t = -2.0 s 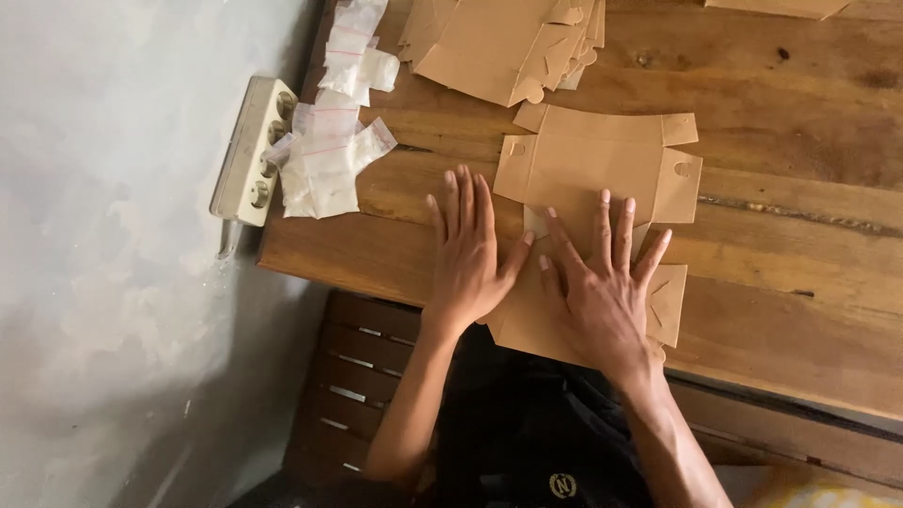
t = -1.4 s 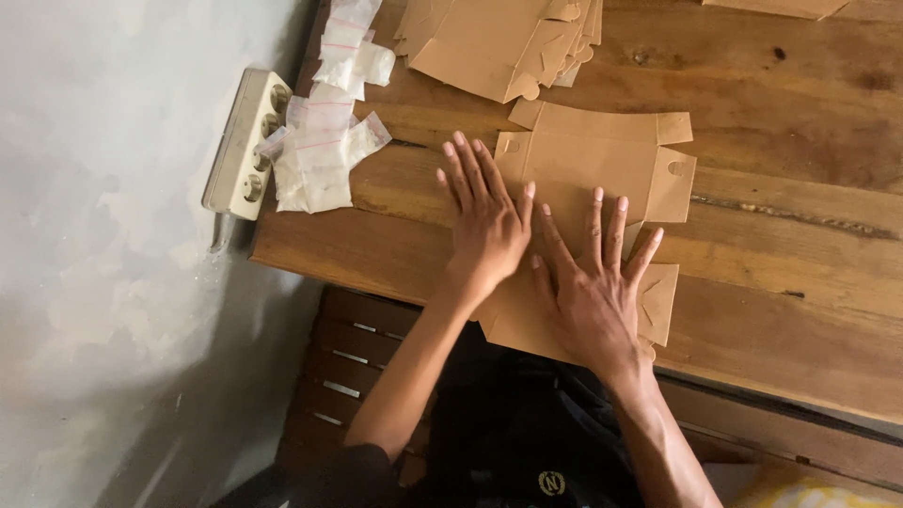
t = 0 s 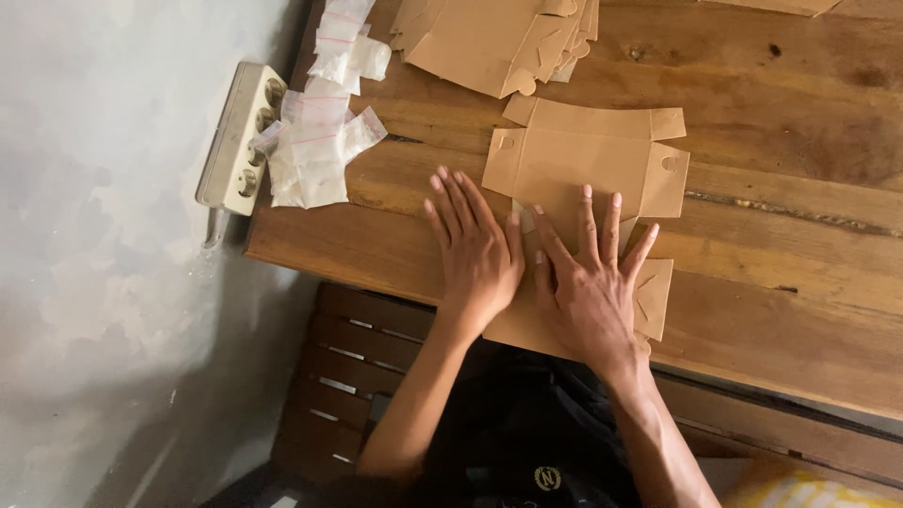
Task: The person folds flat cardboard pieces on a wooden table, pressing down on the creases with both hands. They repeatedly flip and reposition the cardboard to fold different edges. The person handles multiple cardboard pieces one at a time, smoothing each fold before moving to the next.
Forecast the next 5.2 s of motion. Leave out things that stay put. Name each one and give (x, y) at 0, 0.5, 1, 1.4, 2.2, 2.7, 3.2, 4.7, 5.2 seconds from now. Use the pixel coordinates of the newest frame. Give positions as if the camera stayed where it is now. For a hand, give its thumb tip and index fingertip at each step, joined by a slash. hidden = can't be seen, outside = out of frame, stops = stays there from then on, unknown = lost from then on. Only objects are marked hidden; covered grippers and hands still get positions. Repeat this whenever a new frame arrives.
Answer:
left hand: (514, 215)/(459, 174) (522, 183)/(477, 136) (525, 241)/(492, 186) (520, 197)/(478, 152) (522, 221)/(456, 176) (522, 190)/(451, 148) (519, 233)/(444, 183) (505, 233)/(513, 209) (497, 353)/(506, 274)
right hand: (555, 268)/(529, 209) (538, 258)/(534, 205) (538, 260)/(533, 207) (575, 271)/(534, 211) (544, 258)/(540, 236) (545, 260)/(541, 234) (545, 260)/(540, 236) (641, 266)/(637, 230) (631, 372)/(660, 280)

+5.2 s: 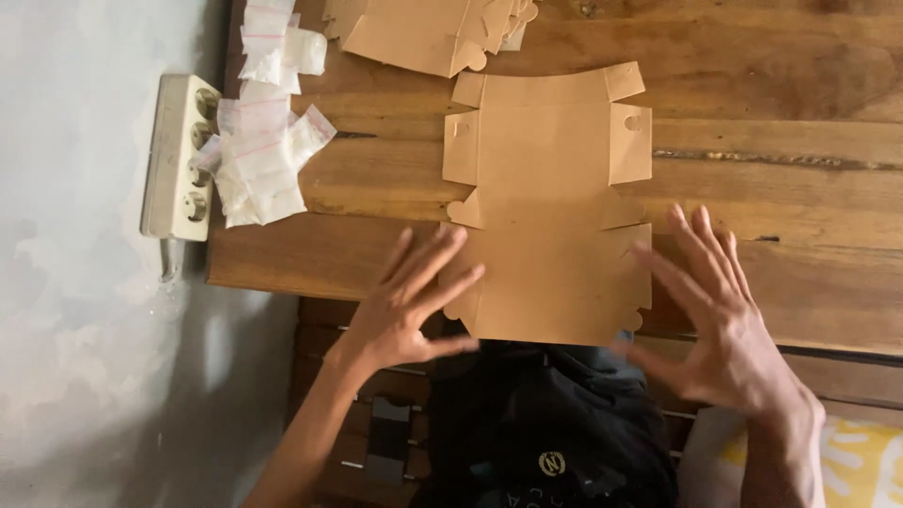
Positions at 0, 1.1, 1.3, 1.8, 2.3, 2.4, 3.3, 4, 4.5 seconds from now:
flat brown cardboard box blank: (545, 209) (566, 223) (558, 231) (547, 199) (548, 195) (546, 193) (553, 196) (553, 198) (556, 210)
left hand: (483, 347)/(479, 265) (435, 78)/(437, 125) (413, 82)/(448, 72) (442, 192)/(430, 166) (486, 226)/(467, 174) (491, 227)/(481, 175) (555, 278)/(548, 229) (624, 239)/(619, 132) (615, 248)/(617, 128)
right hand: (620, 347)/(638, 249) (659, 259)/(676, 198) (652, 239)/(673, 210) (642, 193)/(662, 159) (633, 217)/(640, 159) (629, 221)/(636, 164) (638, 225)/(623, 195) (667, 186)/(678, 156) (622, 183)/(636, 157)

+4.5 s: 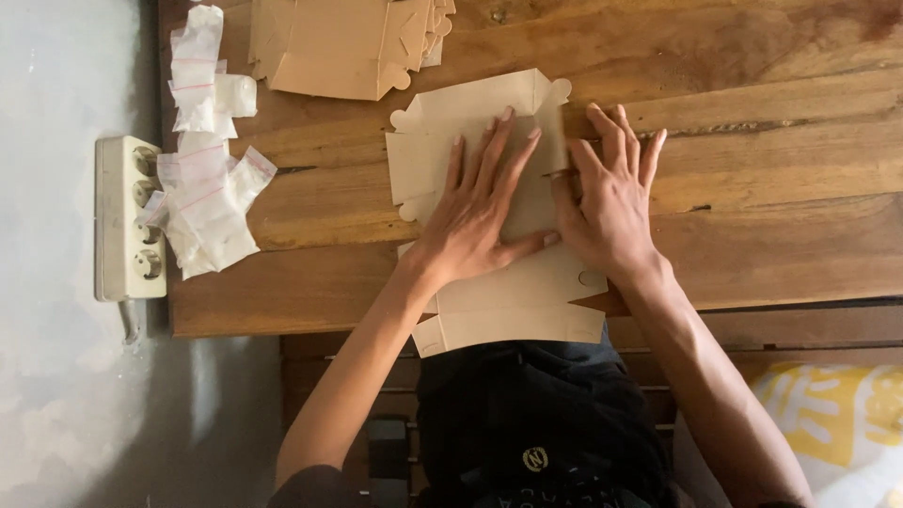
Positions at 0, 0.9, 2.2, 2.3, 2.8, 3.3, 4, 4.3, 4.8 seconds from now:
flat brown cardboard box blank: (501, 212) (496, 219) (502, 235) stops
left hand: (557, 241)/(534, 128) (553, 250)/(523, 140) (564, 271)/(519, 152) stops
right hand: (554, 178)/(563, 151) (544, 180)/(597, 116) (540, 195)/(607, 128) (544, 201)/(605, 133) (537, 144)/(604, 82) (535, 119)/(603, 56) (545, 182)/(603, 119) (538, 128)/(605, 64) (536, 135)/(604, 67)

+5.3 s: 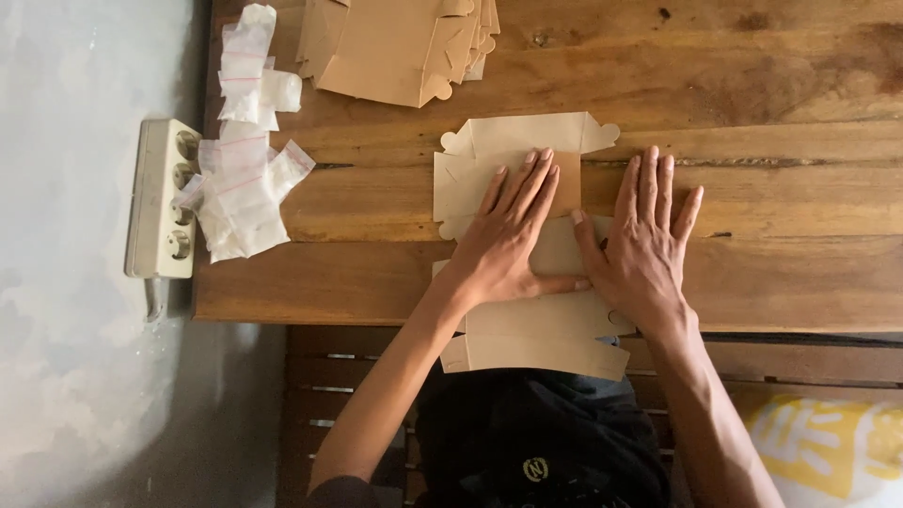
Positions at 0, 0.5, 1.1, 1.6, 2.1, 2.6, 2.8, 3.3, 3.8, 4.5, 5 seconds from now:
left hand: (587, 289)/(556, 167) (590, 289)/(556, 168) (589, 279)/(559, 164) (584, 279)/(556, 164) (584, 277)/(556, 165) (581, 265)/(557, 170) (580, 265)/(557, 173) (477, 215)/(410, 165) (505, 260)/(489, 195) (477, 189)/(422, 149) (475, 141)/(415, 96)
right hand: (576, 214)/(636, 155) (574, 158)/(636, 96) (573, 145)/(633, 84) (580, 212)/(635, 153) (571, 150)/(638, 94) (574, 166)/(642, 106) (574, 196)/(638, 137) (581, 167)/(600, 97) (522, 196)/(543, 137) (510, 216)/(500, 161) (511, 216)/(502, 165)

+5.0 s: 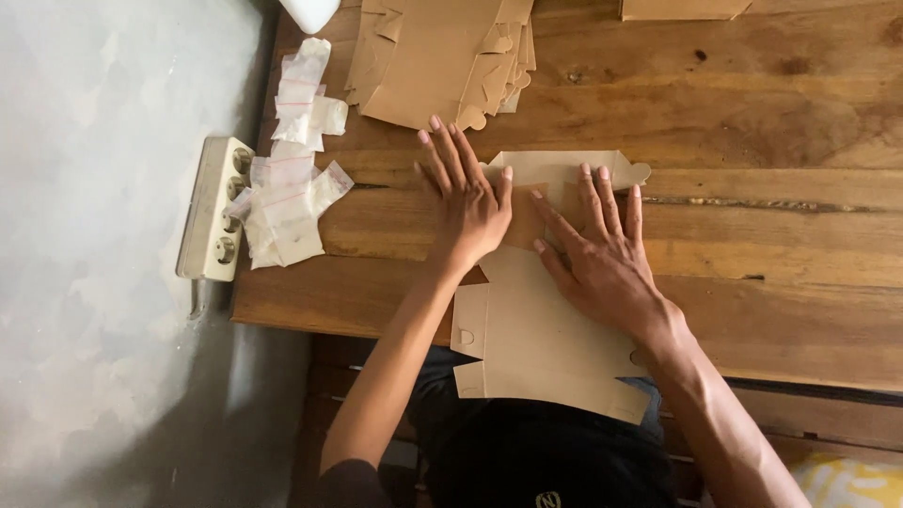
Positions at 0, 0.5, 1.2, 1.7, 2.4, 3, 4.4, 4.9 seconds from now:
left hand: (507, 170)/(453, 126) (497, 248)/(443, 205) (506, 186)/(446, 148) (514, 227)/(442, 181) (509, 211)/(431, 182) (513, 206)/(445, 167) (514, 229)/(447, 171) (484, 278)/(456, 229)
right hand: (538, 245)/(532, 195) (536, 243)/(533, 195) (536, 245)/(532, 194) (535, 246)/(533, 194) (536, 245)/(532, 196) (536, 246)/(534, 195) (540, 239)/(553, 192) (514, 228)/(528, 221)

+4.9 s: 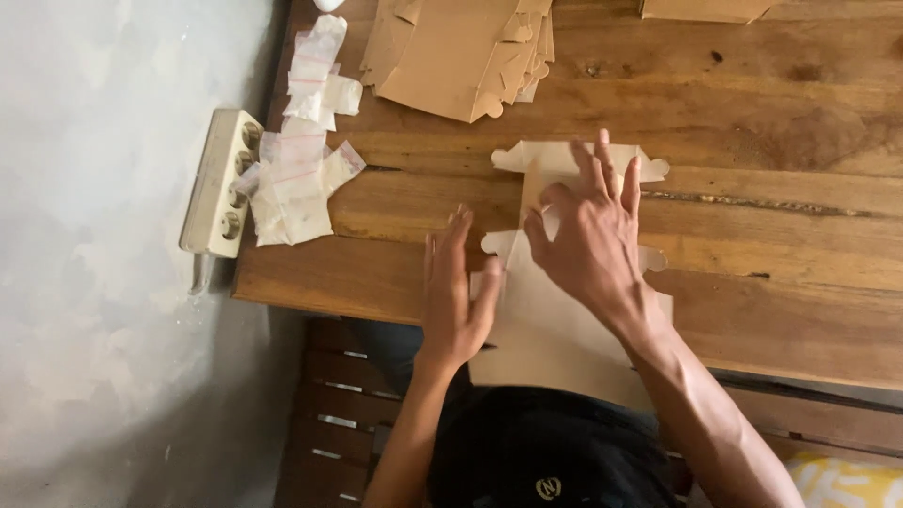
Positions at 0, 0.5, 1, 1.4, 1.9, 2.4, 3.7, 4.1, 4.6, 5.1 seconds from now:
flat brown cardboard box blank: (573, 268) (598, 243) (594, 276) (576, 262) (574, 266) (578, 264) (569, 268) stops
left hand: (500, 263)/(473, 213) (475, 230)/(497, 183) (512, 222)/(535, 201) (508, 215)/(454, 168) (624, 305)/(599, 205) (626, 300)/(594, 222) (605, 285)/(591, 231) (607, 285)/(583, 238) (605, 283)/(594, 209) (605, 283)/(593, 208)
right hand: (530, 215)/(544, 210) (681, 177)/(675, 208) (675, 213)/(676, 229) (661, 216)/(659, 222) (618, 247)/(616, 239) (616, 222)/(673, 170) (619, 230)/(686, 179) (621, 172)/(694, 125) (622, 230)/(682, 178) (624, 237)/(677, 185)

